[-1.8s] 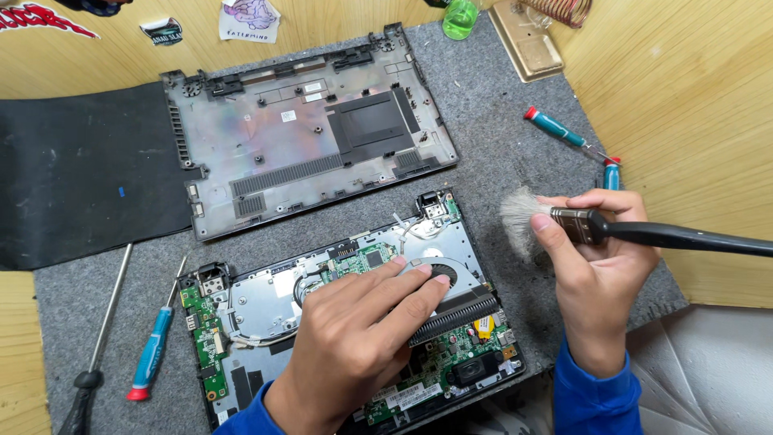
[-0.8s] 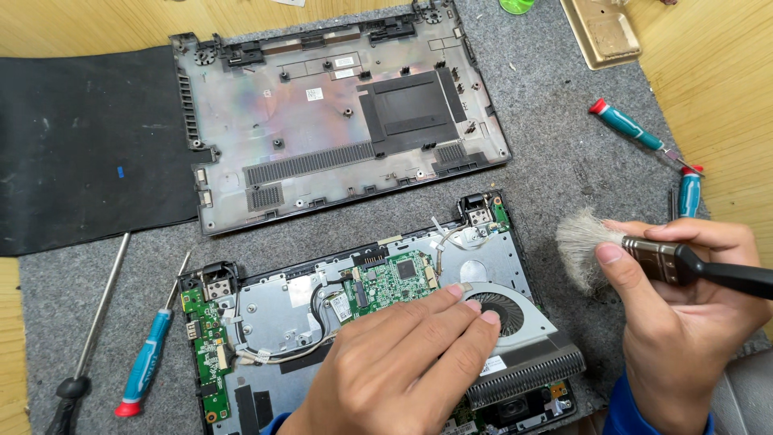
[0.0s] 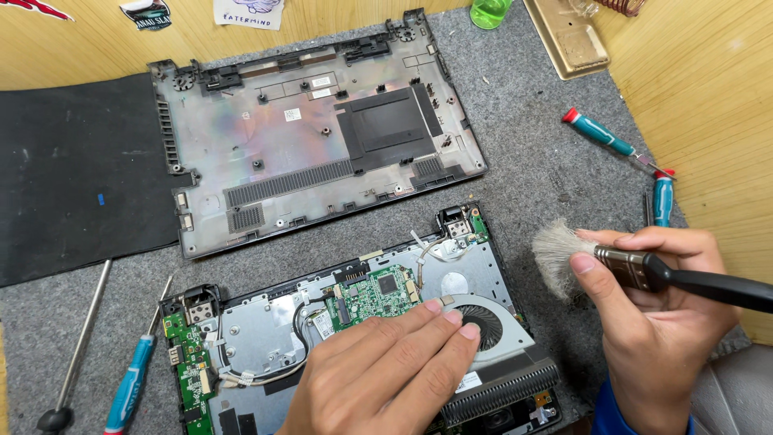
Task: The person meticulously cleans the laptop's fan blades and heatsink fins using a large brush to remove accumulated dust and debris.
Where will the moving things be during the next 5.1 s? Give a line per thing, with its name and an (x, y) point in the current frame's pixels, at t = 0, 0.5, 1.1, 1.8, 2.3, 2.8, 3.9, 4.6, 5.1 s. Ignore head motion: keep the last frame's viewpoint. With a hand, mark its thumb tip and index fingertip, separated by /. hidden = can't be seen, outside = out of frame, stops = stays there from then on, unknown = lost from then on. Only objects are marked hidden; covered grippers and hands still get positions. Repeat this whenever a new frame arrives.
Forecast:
black-handled brush with yellow tip: (667, 275) (677, 276) (617, 319) (587, 283) (567, 279) (650, 261) (541, 239) (584, 245) (513, 244)
laptop cooling fan with heatsink: (487, 344) (489, 339) (469, 330) (475, 344) (475, 346) (413, 287) (424, 268) (393, 327) (426, 312)
left hand: (455, 351)/(470, 338) (474, 340)/(479, 338) (411, 331)/(457, 320) (411, 339)/(457, 331) (442, 346)/(459, 340) (424, 303)/(403, 315) (445, 348)/(424, 236) (437, 337)/(431, 266) (481, 355)/(410, 226)
right hand: (578, 253)/(631, 246) (582, 253)/(626, 245) (515, 300)/(506, 291) (501, 302)/(486, 313) (502, 301)/(494, 308) (567, 307)/(581, 255) (499, 269)/(467, 248) (547, 271)/(496, 246) (447, 303)/(438, 281)

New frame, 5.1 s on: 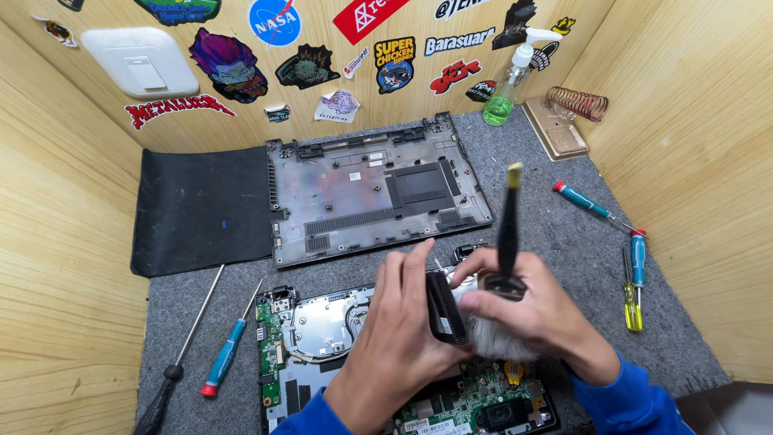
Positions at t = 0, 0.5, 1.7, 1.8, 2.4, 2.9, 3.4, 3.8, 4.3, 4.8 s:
black-handled brush with yellow tip: (506, 263) (545, 250) (564, 276) (568, 277) (552, 312) (560, 290) (604, 265) (582, 274) (574, 289) (530, 322)
laptop cooling fan with heatsink: (444, 307) (472, 289) (456, 290) (456, 288) (456, 281) (459, 286) (457, 285) (454, 289) (446, 291) (446, 294)
left hand: (482, 337)/(436, 245) (486, 344)/(452, 249) (468, 321)/(447, 258) (466, 322)/(447, 260) (458, 313)/(439, 252) (464, 315)/(440, 253) (462, 321)/(440, 255) (464, 325)/(441, 261) (455, 324)/(445, 251) (466, 322)/(451, 256)
right hand: (459, 301)/(454, 290) (496, 274)/(515, 282) (488, 290)/(485, 281) (484, 287)/(488, 258) (483, 334)/(473, 334) (483, 319)/(456, 274) (514, 259)/(515, 235) (498, 275)/(490, 259) (493, 282)/(496, 268) (475, 293)/(463, 290)

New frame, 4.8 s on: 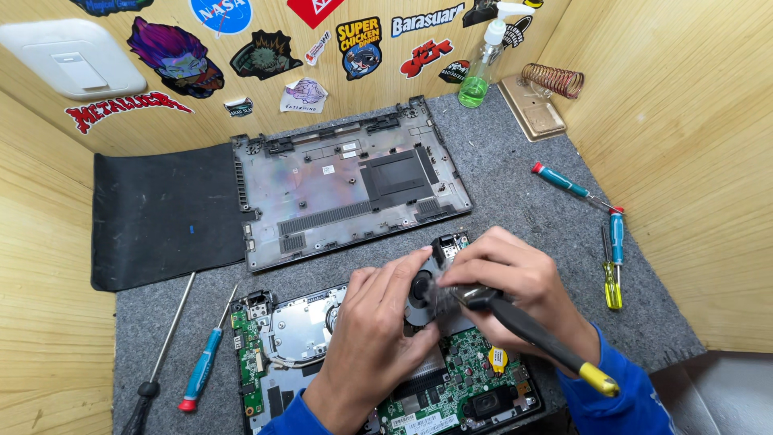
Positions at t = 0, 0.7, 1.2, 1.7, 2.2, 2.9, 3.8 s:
black-handled brush with yellow tip: (510, 314) (587, 253) (582, 252) (567, 255) (545, 247) (535, 269) (519, 277)
left hand: (446, 317)/(427, 250) (441, 327)/(434, 257) (442, 326)/(435, 256) (444, 326)/(430, 254) (450, 322)/(428, 247) (432, 314)/(411, 252) (431, 315)/(419, 252)
right hand: (453, 287)/(440, 285) (498, 255)/(500, 249) (499, 264)/(499, 262) (494, 286)/(496, 283) (483, 286)/(488, 284) (478, 257)/(455, 248) (454, 295)/(454, 282)

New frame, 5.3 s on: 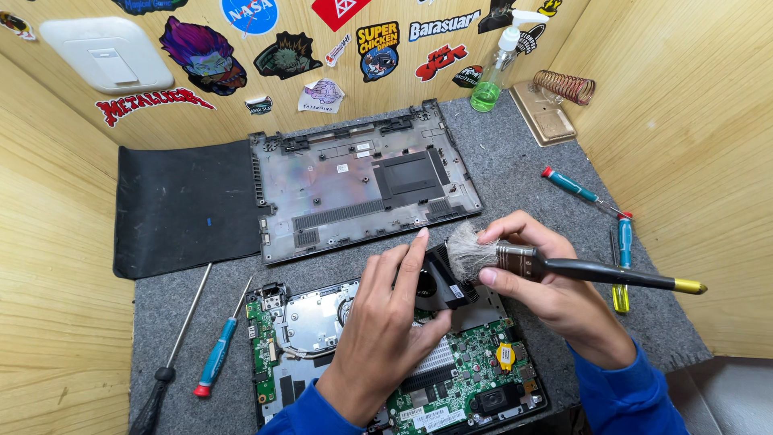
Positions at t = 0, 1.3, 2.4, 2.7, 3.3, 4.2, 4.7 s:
black-handled brush with yellow tip: (559, 268) (562, 283) (541, 285) (558, 306) (544, 256) (503, 214) (535, 223)
left hand: (446, 306)/(421, 231) (438, 309)/(436, 243) (444, 317)/(437, 244) (442, 319)/(436, 247) (450, 320)/(436, 247) (448, 317)/(442, 259) (440, 313)/(425, 243)
right hand: (481, 273)/(484, 246) (485, 258)/(489, 256) (515, 256)/(487, 249) (482, 276)/(476, 275) (471, 251)/(469, 235) (456, 216)/(466, 214) (470, 245)/(470, 243)

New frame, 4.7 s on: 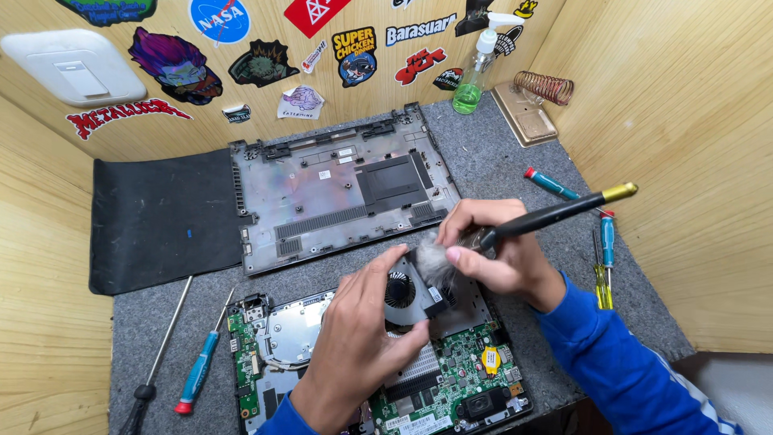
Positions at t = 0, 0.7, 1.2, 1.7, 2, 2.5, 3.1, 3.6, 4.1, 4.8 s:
black-handled brush with yellow tip: (511, 228) (515, 224) (506, 247) (531, 218) (505, 233) (525, 217) (528, 221) (522, 224) (522, 230) (519, 230)
laptop cooling fan with heatsink: (411, 288) (406, 287) (404, 293) (410, 290) (411, 292) (422, 301) (442, 325) (454, 354) (461, 358) (460, 358)
left hand: (421, 321)/(404, 250) (423, 320)/(403, 245) (419, 329)/(403, 254) (419, 324)/(403, 254) (422, 327)/(405, 256) (425, 334)/(419, 262) (445, 350)/(436, 285) (454, 362)/(447, 313) (457, 364)/(455, 316) (456, 363)/(451, 318)
right hand: (446, 252)/(448, 249) (455, 271)/(454, 270) (440, 278)/(455, 271) (472, 239)/(481, 235) (474, 241)/(464, 242) (480, 219)/(479, 215) (486, 216)/(482, 213) (481, 219)/(479, 219) stops

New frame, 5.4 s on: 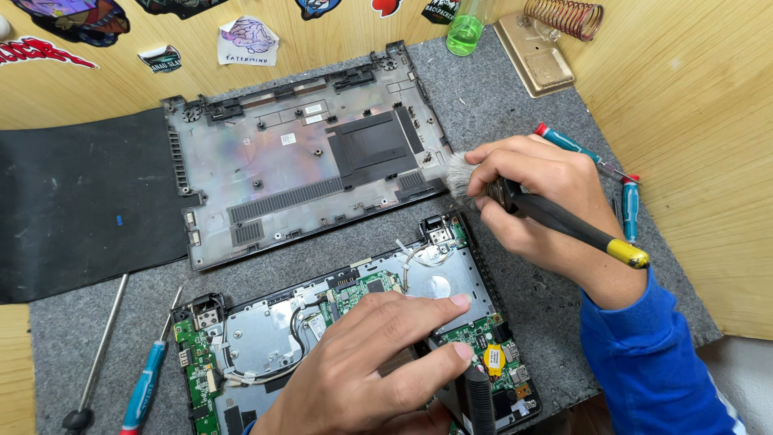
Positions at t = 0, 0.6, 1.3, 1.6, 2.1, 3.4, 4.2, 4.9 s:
black-handled brush with yellow tip: (534, 205) (533, 208) (528, 208) (537, 201) (515, 235) (458, 292) (488, 269) (553, 210)
laptop cooling fan with heatsink: (463, 387) (458, 385) (455, 377) (447, 359) (397, 288) (368, 270) (368, 272) (391, 301)
left hand: (447, 418)/(459, 358) (456, 391)/(444, 336) (456, 385)/(444, 324) (445, 374)/(438, 307) (413, 334)/(390, 249) (392, 306)/(349, 229) (394, 311)/(351, 232) (405, 358)/(395, 258)
right hand: (486, 199)/(476, 196) (484, 201)/(476, 197) (481, 200)/(473, 201) (482, 196)/(475, 188) (467, 227)/(449, 226) (443, 309)/(412, 309) (453, 233)/(425, 227) (449, 229)/(448, 211)

